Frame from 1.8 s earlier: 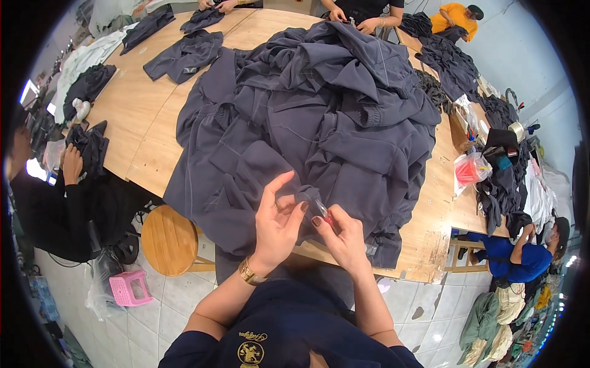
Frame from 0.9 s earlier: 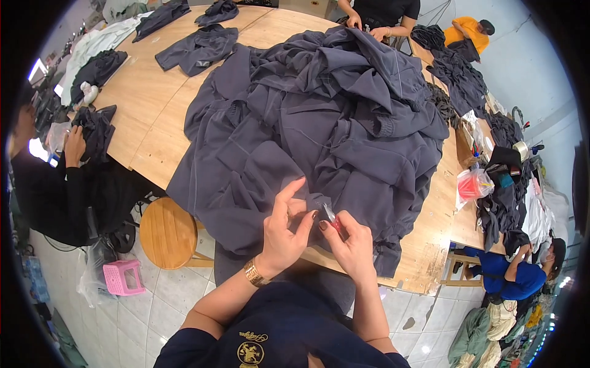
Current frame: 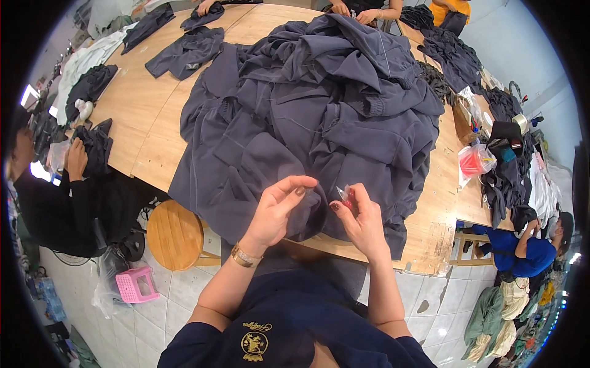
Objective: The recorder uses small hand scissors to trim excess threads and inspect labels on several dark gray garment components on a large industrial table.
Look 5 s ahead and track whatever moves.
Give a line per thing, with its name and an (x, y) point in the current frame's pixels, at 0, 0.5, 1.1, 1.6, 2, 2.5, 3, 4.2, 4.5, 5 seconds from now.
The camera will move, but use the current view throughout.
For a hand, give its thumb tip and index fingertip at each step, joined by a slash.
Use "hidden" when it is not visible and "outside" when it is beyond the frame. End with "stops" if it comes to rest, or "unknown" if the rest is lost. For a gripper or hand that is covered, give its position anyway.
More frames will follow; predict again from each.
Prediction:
red-handled thread snips: (347, 198) (322, 207) (321, 206) (342, 194) (374, 172) (364, 161) (360, 162) (364, 167) stops
dark gray garment: (271, 184) (268, 188) (266, 187) (271, 180) (287, 180) (290, 176) (287, 182) (285, 185) (287, 186) (290, 189)
left hand: (301, 191)/(312, 184) (300, 194)/(318, 188) (302, 198)/(321, 194) (309, 198)/(315, 178) (312, 200)/(311, 175) (313, 203)/(316, 192) (349, 287)/(364, 277) (417, 308)/(421, 310) (452, 289)/(475, 254) (431, 268)/(449, 226)
right hand: (330, 204)/(347, 201) (313, 216)/(332, 208) (313, 216)/(336, 207) (325, 200)/(331, 186) (345, 169)/(353, 170) (352, 151)/(358, 153) (351, 150)/(355, 154) (356, 152)/(358, 157) (359, 152)/(360, 157) (361, 152)/(362, 157)

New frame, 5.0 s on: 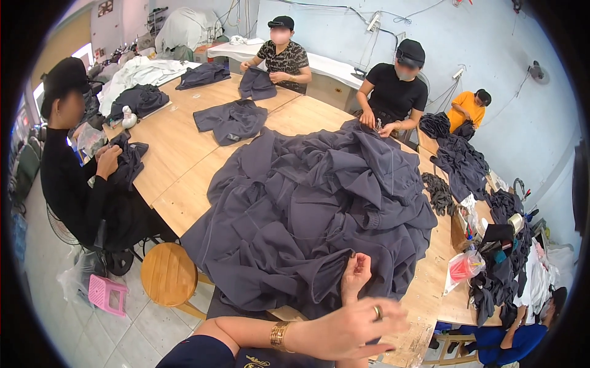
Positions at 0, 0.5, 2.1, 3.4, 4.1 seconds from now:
red-handled thread snips: (357, 268) (355, 267) (379, 285) hidden (318, 297)
dark gray garment: (286, 272) (283, 273) (261, 274) (254, 264) (259, 273)
left hand: (389, 347)/(406, 315) (346, 356)/(361, 337) (226, 271)/(220, 252) (241, 252)/(235, 250) (284, 289)/(292, 289)
right hand: (353, 254)/(353, 258) (352, 254)/(352, 258) (368, 276)/(358, 277) unknown

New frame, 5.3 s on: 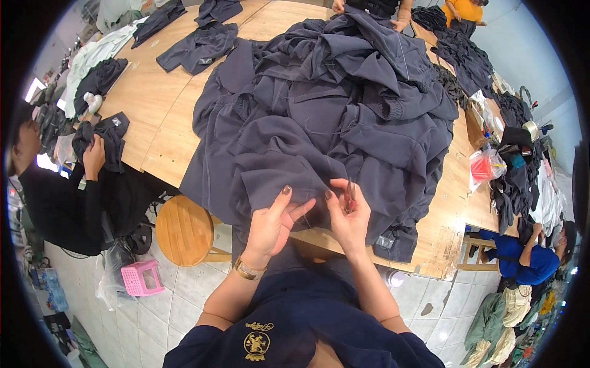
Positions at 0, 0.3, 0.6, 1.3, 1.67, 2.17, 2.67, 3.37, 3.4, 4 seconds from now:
red-handled thread snips: (348, 198) (332, 202) (352, 206) (322, 204) (319, 204) (324, 200) (319, 201) (318, 201) (318, 201) (335, 206)
left hand: (287, 190)/(301, 184) (293, 197)/(300, 186) (294, 197)/(299, 185) (298, 202)/(297, 186) stops
right hand: (326, 194)/(329, 192) (311, 199)/(317, 202) (326, 206)/(329, 205) (316, 211)/(327, 205) (316, 211)/(328, 205) (318, 207)/(329, 201) (318, 209)/(328, 200) (315, 209)/(325, 203) (314, 209)/(325, 203) (313, 206)/(330, 200)

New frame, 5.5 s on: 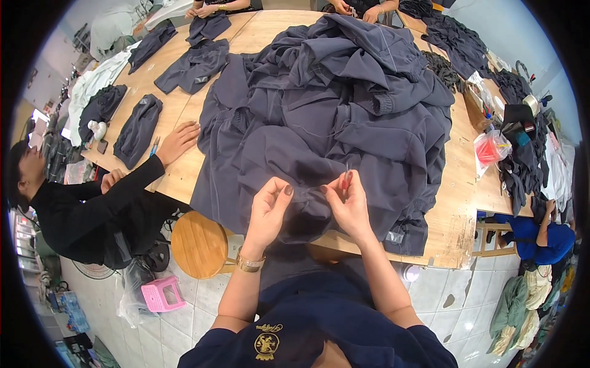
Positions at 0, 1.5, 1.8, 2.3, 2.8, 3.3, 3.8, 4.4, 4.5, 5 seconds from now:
red-handled thread snips: (347, 181) (359, 164) (325, 199) (326, 205) (328, 197) (321, 196) (339, 177) (337, 185) (331, 183) (329, 185)
left hand: (291, 189)/(292, 195) (309, 190)/(309, 190) (305, 185)/(303, 187) (314, 191)/(314, 194) (305, 185)/(308, 185) (309, 184)/(311, 187) (297, 169)/(300, 175) (305, 197)/(308, 190) (306, 197)/(309, 190) (300, 193)/(306, 188)
right hand: (326, 189)/(340, 189) (344, 172)/(349, 178) (325, 206)/(337, 206) (325, 212)/(336, 212) (328, 206)/(341, 204) (321, 205)/(332, 201) (321, 191)/(332, 186) (322, 189)/(336, 185) (320, 190)/(332, 183) (327, 193)/(338, 191)

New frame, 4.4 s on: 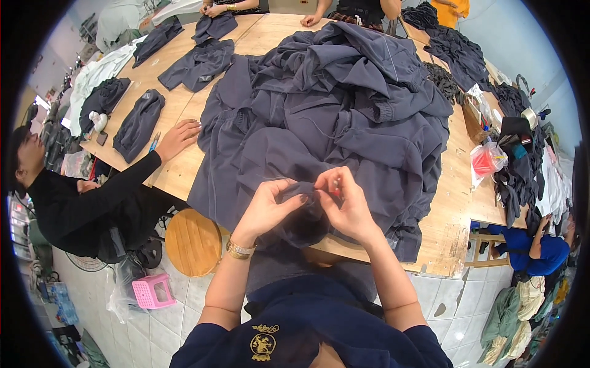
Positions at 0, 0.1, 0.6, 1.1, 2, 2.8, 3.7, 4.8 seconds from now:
red-handled thread snips: (336, 189) (329, 187) (327, 189) (325, 194) (327, 193) (341, 173) (352, 171) (339, 190)
left hand: (303, 199)/(307, 193) (304, 199)/(307, 193) (299, 195)/(304, 191) (299, 194)/(304, 193) (301, 193)/(307, 194) (290, 172)/(297, 179) (305, 192)/(311, 179) (300, 191)/(303, 187)

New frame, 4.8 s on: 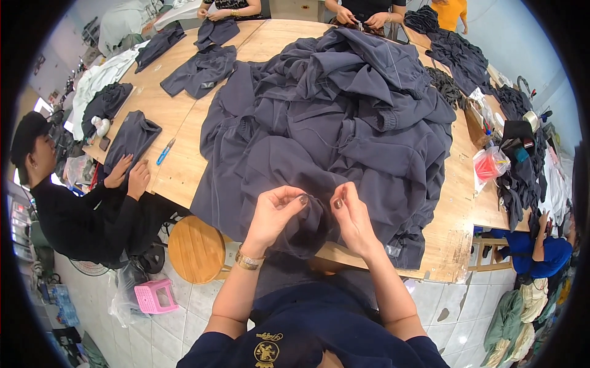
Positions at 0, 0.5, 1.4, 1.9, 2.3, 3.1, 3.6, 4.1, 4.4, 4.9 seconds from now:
red-handled thread snips: (343, 199) (322, 205) stops
right hand: (327, 204)/(338, 201) (316, 213)/(333, 211) (319, 215)/(335, 209) (322, 216)/(338, 207) (323, 215)/(339, 207) (323, 215)/(341, 209) (324, 214)/(342, 211) stops

